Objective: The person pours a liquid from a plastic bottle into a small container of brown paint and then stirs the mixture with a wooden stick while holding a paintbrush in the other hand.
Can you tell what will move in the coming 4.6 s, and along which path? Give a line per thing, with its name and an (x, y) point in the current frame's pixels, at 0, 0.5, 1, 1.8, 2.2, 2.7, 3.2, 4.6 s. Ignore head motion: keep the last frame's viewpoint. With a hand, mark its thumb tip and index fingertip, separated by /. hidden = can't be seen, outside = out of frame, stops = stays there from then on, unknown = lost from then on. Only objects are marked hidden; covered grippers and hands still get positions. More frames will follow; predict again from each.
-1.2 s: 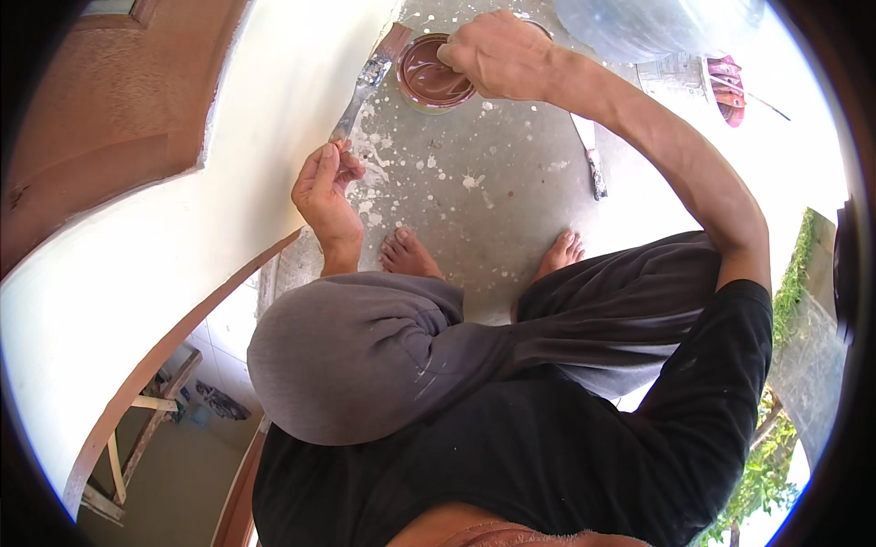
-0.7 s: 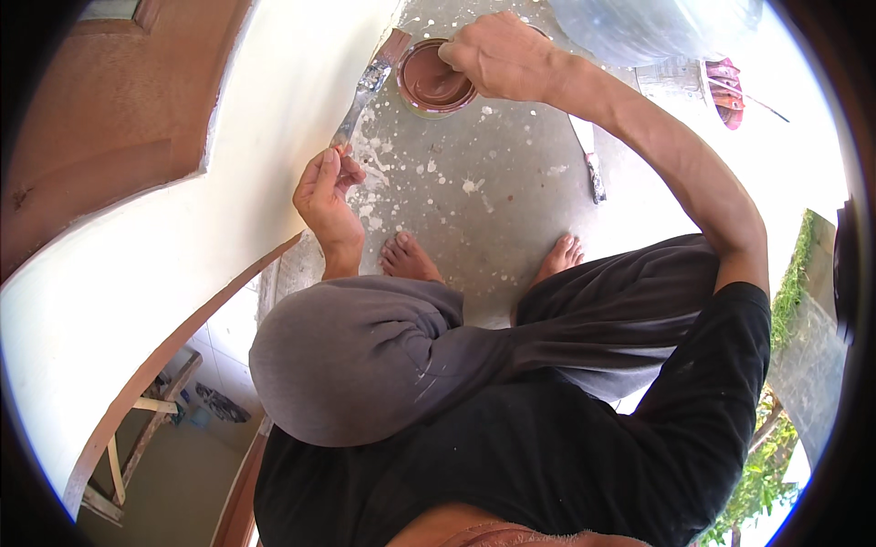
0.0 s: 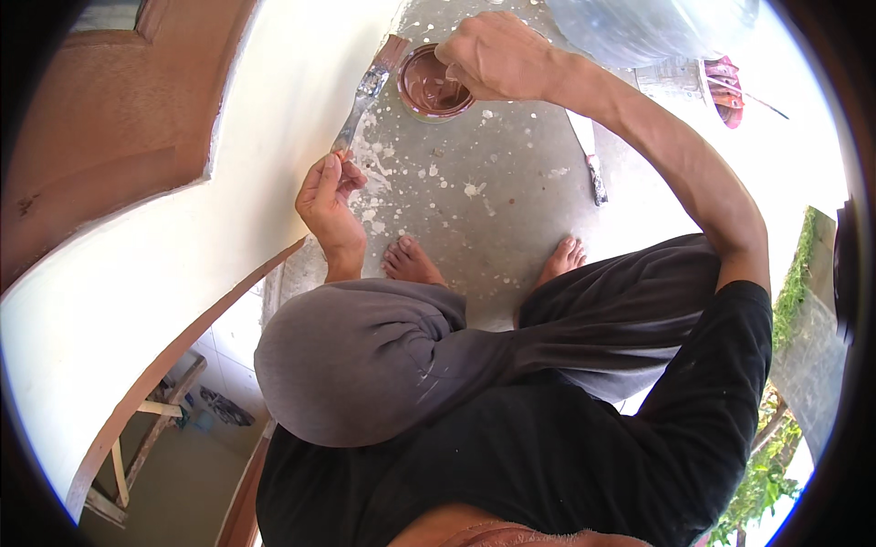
wooden stirring stick: (448, 85) (461, 78) (458, 67) (472, 22) (478, 90) (493, 63) (507, 57) (478, 36)
right hand: (456, 68)/(469, 61) (467, 68)/(467, 57) (469, 54)/(478, 49) outside (515, 92)/(515, 91) (543, 67)/(548, 66) (559, 35)/(566, 42) (523, 16)/(527, 13)

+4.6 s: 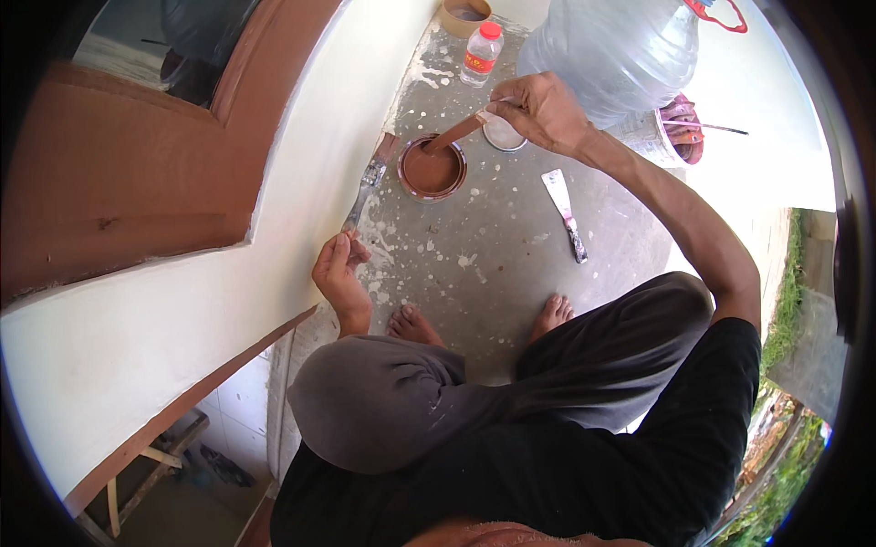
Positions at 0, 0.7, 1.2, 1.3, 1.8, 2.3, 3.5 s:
wooden stirring stick: (460, 130) (490, 174) outside outside (479, 6) (478, 11) (500, 5)
paintbrush with orange-tipped handle: (370, 181) (374, 179) (378, 177) (382, 174) (376, 181) (391, 179) (488, 120)
left hand: (340, 236)/(351, 230) (344, 233)/(355, 227) (347, 230)/(360, 226) (349, 230)/(362, 226) (344, 234)/(356, 232) (358, 231)/(369, 229) (434, 221)/(390, 184)
right hand: (496, 105)/(499, 101) (554, 189)/(533, 175) outside/(569, 8) outside outside (505, 3)/(508, 7) (499, 148)/(487, 128)

